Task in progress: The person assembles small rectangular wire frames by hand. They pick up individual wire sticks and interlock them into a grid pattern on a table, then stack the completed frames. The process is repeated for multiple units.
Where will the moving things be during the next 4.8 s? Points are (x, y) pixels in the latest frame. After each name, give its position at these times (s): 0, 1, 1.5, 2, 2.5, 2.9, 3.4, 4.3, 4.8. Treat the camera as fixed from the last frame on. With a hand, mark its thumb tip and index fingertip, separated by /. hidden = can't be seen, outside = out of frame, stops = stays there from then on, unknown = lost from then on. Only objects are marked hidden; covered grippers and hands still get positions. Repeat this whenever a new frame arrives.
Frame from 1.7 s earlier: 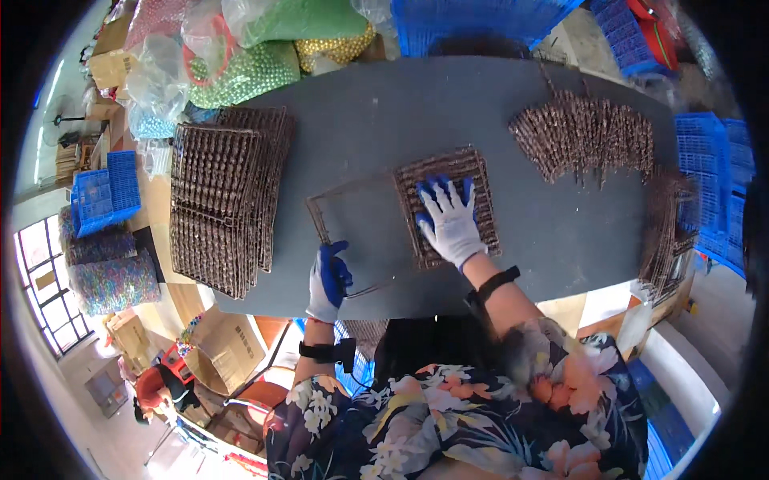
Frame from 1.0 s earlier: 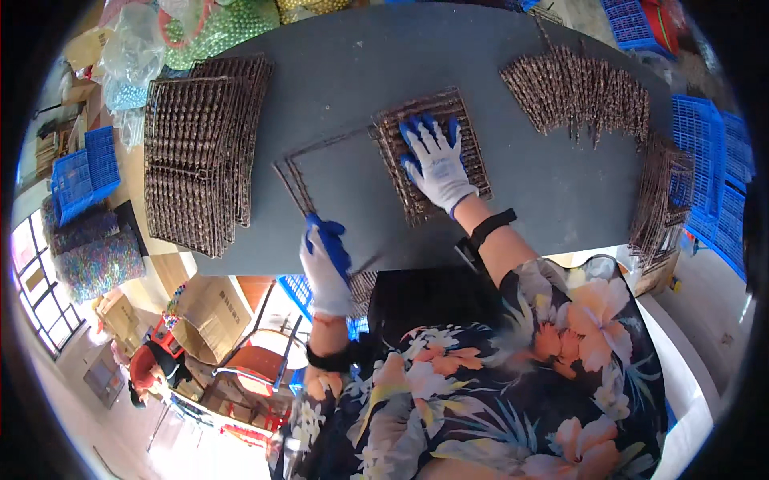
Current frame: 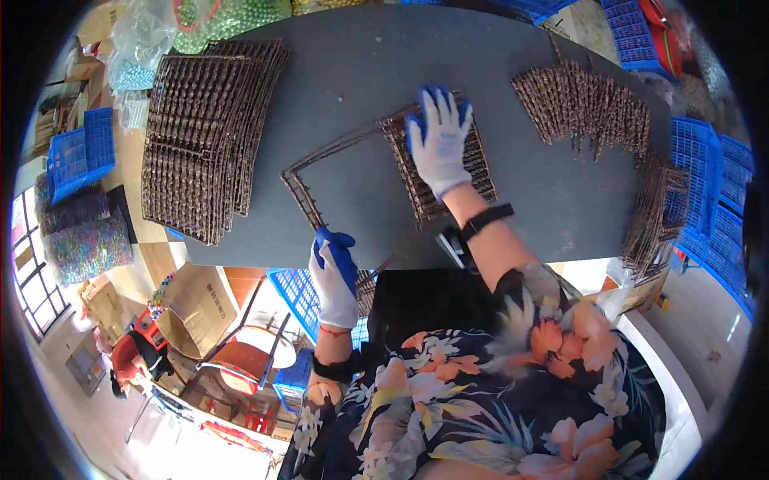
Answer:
brown rectangular wire frames: (390, 182) (384, 186) (385, 184) (378, 178) (382, 175) (399, 168) (398, 176) (386, 185) (365, 187)
left hand: (323, 237)/(345, 241) (323, 248)/(334, 244) (323, 243)/(336, 239) (305, 214)/(309, 200) (306, 212)/(309, 200) (338, 239)/(332, 217) (326, 229)/(318, 209) (333, 236)/(329, 213) (345, 187)/(328, 156)
right hand: (411, 125)/(421, 96) (398, 131)/(413, 95) (396, 131)/(409, 94) (402, 145)/(403, 118) (402, 148)/(406, 135) (406, 140)/(409, 129) (425, 138)/(431, 117) (384, 166)/(381, 175) (388, 162)/(374, 175)

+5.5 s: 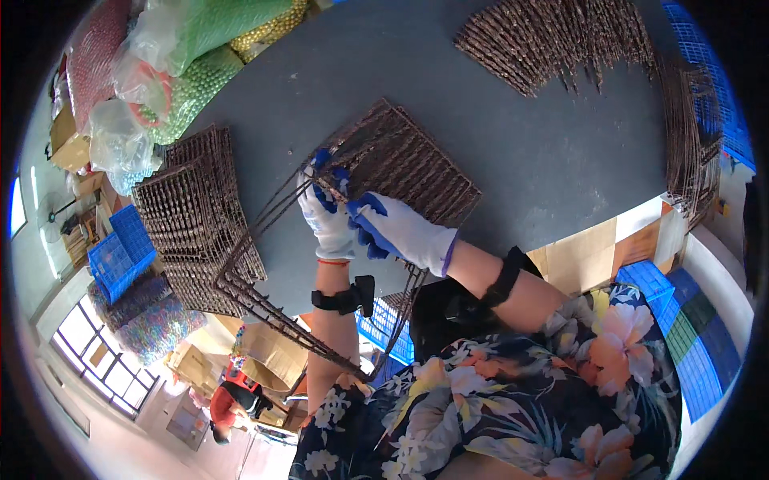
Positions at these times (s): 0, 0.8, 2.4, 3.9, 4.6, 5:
brown rectangular wire frames: (348, 218) (351, 222) (358, 214) (480, 178) (530, 114) (530, 122)
bunch of brown beaded sticks: (405, 168) (405, 168) (405, 168) (390, 160) (398, 164) (404, 170)
left hand: (330, 185)/(314, 165) (338, 193)/(313, 169) (344, 166)/(339, 134) (415, 226)/(389, 169) (414, 212)/(370, 149) (402, 159)/(349, 112)
right hand: (356, 208)/(353, 219) (355, 219)/(359, 227) (361, 207)/(359, 214) (430, 154)/(417, 182) (485, 91)/(470, 131) (479, 94)/(459, 133)

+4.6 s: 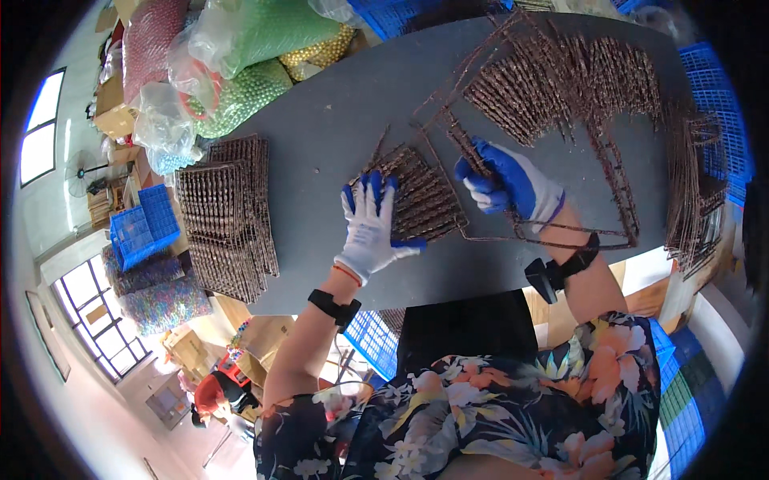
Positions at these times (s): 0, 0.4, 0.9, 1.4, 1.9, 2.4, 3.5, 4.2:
brown rectangular wire frames: (517, 162) (514, 169) (481, 203) (546, 162) (720, 280) (690, 313) (664, 331) (660, 328)
bunch of brown beaded sticks: (406, 194) (412, 200) (417, 208) (422, 215) (416, 218) (415, 217) (482, 134) (479, 132)
left hand: (415, 238)/(385, 178) (411, 191)/(373, 144) unknown
right hand: (480, 140)/(463, 174) (473, 142)/(452, 174) (462, 159)/(443, 189) (534, 120)/(524, 157) (732, 246)/(732, 208) (716, 286)/(707, 287) (686, 318)/(675, 318) (676, 315)/(667, 309)

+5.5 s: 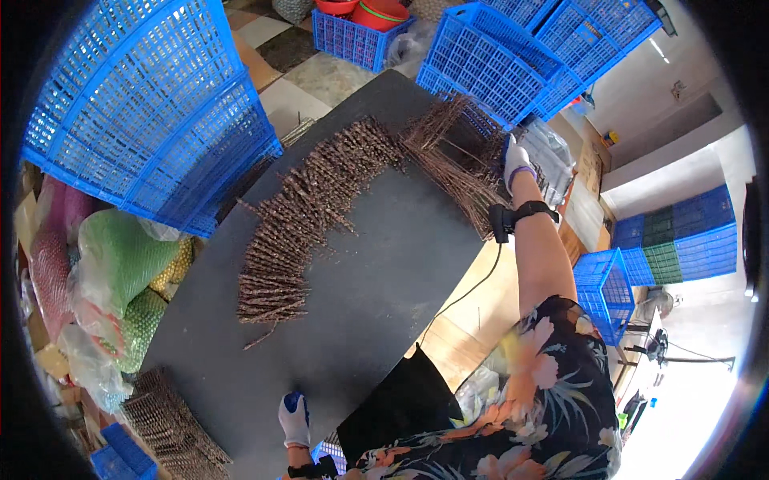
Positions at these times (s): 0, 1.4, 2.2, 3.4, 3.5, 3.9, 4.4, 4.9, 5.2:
brown rectangular wire frames: (166, 438) (170, 459) outside (262, 428) (261, 428) (241, 446) (249, 437) stops
bunch of brown beaded sticks: hidden (160, 413) (159, 431) (288, 374) (287, 374) (282, 378) stops
bunch of brown beaded sticks: hidden (196, 469) outside (273, 431) (273, 431) (276, 441) (268, 437) (275, 443) (275, 441)
left hand: (302, 394)/(298, 393) outside/(219, 478) outside (280, 446)/(279, 437) (280, 446)/(279, 437) (297, 462)/(290, 458) (273, 457)/(272, 452) (287, 464)/(283, 459) (288, 465)/(284, 459)
right hand: (514, 133)/(507, 149) (167, 396)/(152, 371) (155, 419)/(147, 410) (288, 389)/(267, 372) (286, 397)/(263, 382) (295, 396)/(273, 381) (288, 394)/(271, 382) (284, 394)/(266, 384) (264, 393)/(245, 384)

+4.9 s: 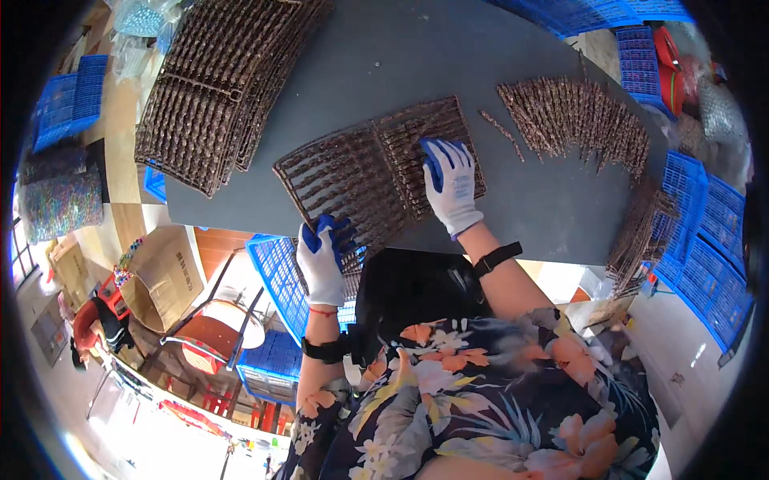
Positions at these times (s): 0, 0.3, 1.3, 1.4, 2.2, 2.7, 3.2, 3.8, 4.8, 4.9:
brown rectangular wire frames: (387, 178) (388, 174) (398, 181) (393, 181) (430, 166) (437, 180) (586, 177) (584, 277) (512, 206) (479, 193)
bunch of brown beaded sticks: (430, 156) (430, 156) (430, 156) (430, 156) (430, 156) (434, 151) (435, 146) (513, 157) (536, 114) (536, 114)
bunch of brown beaded sticks: (340, 194) (342, 192) (354, 195) (345, 195) (431, 179) (440, 199) (608, 187) (608, 303) (546, 220) (522, 201)
left hand: (323, 228)/(320, 217) (324, 230)/(321, 217) (343, 250)/(327, 235) (334, 240)/(320, 228) (411, 235)/(395, 181) (410, 169)/(419, 128) (421, 185)/(424, 129) (458, 173)/(502, 152) (388, 150)/(380, 138) (368, 179)/(382, 184)
right hand: (424, 169)/(427, 143) (401, 144)/(401, 117) (401, 142)/(402, 120) (412, 141)/(414, 118) (416, 163)/(401, 170) (425, 169)/(410, 191) (592, 217)/(582, 218) (584, 309)/(578, 304) (518, 231)/(501, 231) (489, 207)/(470, 212)

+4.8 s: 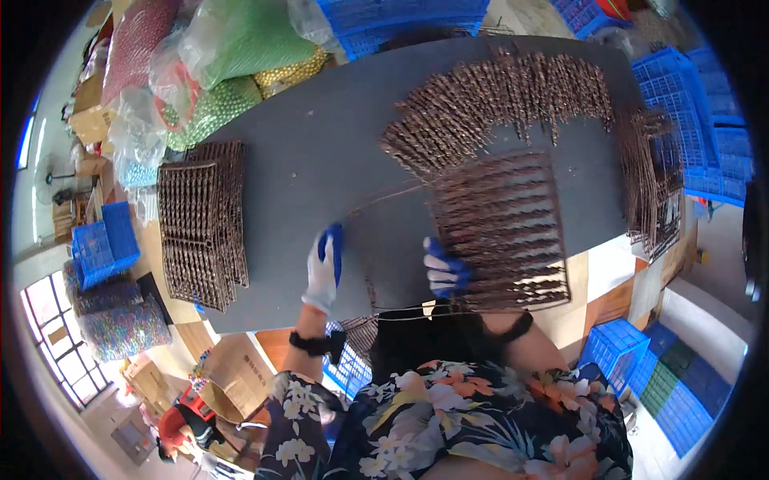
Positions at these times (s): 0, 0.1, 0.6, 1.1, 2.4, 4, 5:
brown rectangular wire frames: (451, 238) (423, 238) (344, 250) (331, 250) (316, 259) (350, 235) (596, 229)
bunch of brown beaded sticks: (501, 232) (464, 227) (360, 225) (347, 227) (347, 227) (336, 206) (375, 238)
left hand: (331, 236)/(330, 226) (329, 264)/(350, 261) (293, 297)/(305, 297) (288, 305)/(303, 304) (280, 322)/(290, 316) (347, 230)/(335, 191) (369, 277)/(397, 235)
right hand: (470, 258)/(447, 267) (423, 251)/(401, 264) (481, 241)/(470, 253) (346, 245)/(334, 221) (340, 233)/(325, 216) (346, 239)/(339, 269) (603, 239)/(583, 237)

